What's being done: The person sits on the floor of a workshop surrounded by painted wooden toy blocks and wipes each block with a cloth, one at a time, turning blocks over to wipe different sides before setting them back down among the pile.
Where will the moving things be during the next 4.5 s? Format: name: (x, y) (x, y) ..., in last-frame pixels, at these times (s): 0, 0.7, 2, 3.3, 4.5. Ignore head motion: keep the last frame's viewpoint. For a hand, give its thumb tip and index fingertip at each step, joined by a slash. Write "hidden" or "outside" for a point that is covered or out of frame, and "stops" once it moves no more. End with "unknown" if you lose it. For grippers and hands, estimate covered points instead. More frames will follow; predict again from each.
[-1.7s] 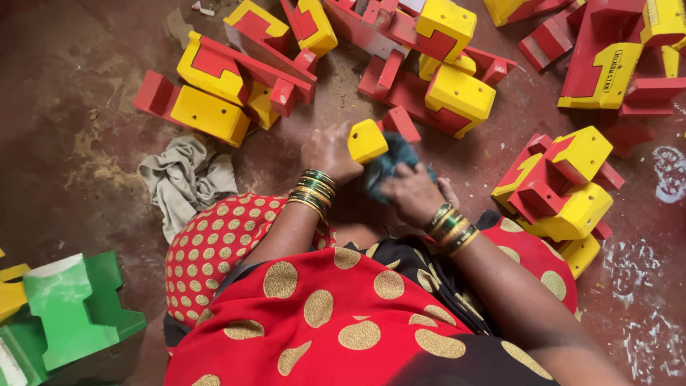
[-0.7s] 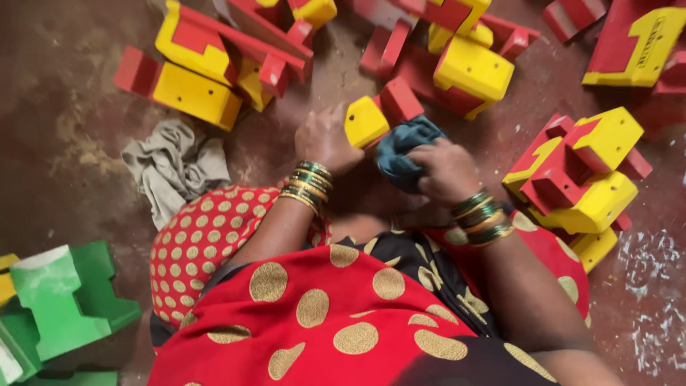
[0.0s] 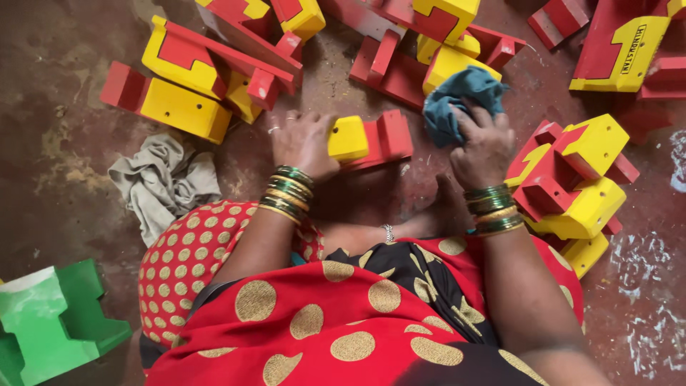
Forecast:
blue-green cloth: (461, 102) (440, 178) (401, 111) (418, 192) (441, 173)
red and yellow wooden toy truck block: (359, 140) (356, 138) (356, 138) (367, 129) (357, 136)
left hand: (332, 156)/(334, 118) (335, 156)/(330, 115) (335, 155)/(331, 118) (347, 146)/(337, 107) (336, 154)/(344, 110)
right hand: (464, 145)/(451, 110) (448, 192)/(433, 184) (406, 127)/(392, 105) (425, 210)/(422, 199) (437, 196)/(423, 179)

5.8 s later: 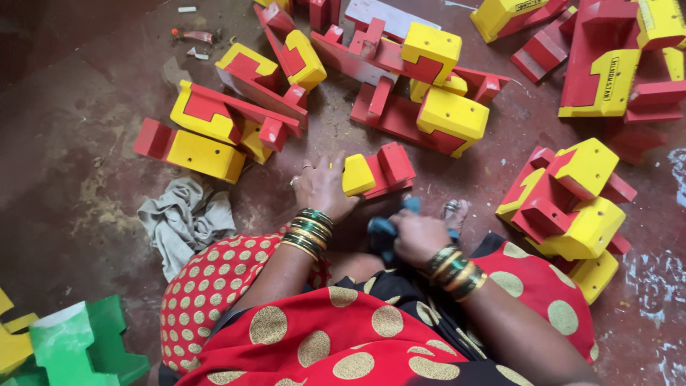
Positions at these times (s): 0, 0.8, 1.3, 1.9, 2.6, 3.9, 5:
blue-green cloth: (388, 231) (444, 166) (408, 169) (381, 200) (407, 180) (406, 149) (406, 167)
left hand: (356, 202)/(341, 153) (346, 199)/(343, 152) (342, 186)/(344, 136) (372, 178)/(331, 146) (363, 216)/(350, 144) (360, 208)/(352, 148) (366, 201)/(341, 131)
right hand: (401, 237)/(391, 224) (452, 179)/(454, 155) (420, 195)/(411, 167) (387, 226)/(374, 202) (422, 186)/(418, 163) (404, 186)/(393, 158) (416, 184)/(411, 156)

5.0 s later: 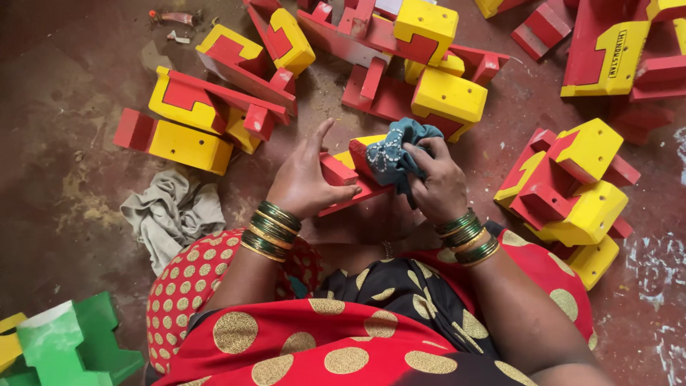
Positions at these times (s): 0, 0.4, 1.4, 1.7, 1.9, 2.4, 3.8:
blue-green cloth: (399, 153) (398, 160) (419, 170) (406, 176) (439, 133) (391, 172) (403, 149)
red and yellow wooden toy truck block: (356, 172) (349, 169) (366, 163) (349, 174) (346, 166) (341, 159) (364, 170)
left hand: (357, 191)/(329, 117) (349, 180)/(313, 114) (337, 190)/(336, 126) (367, 199)/(361, 143) (355, 194)/(346, 140) (361, 179)/(342, 131) (365, 177)/(354, 138)
right hand: (409, 171)/(404, 142) (415, 183)/(404, 164) (428, 163)/(417, 148) (418, 167)/(407, 152) (451, 154)/(443, 128) (395, 205)/(393, 188) (406, 182)/(399, 152)

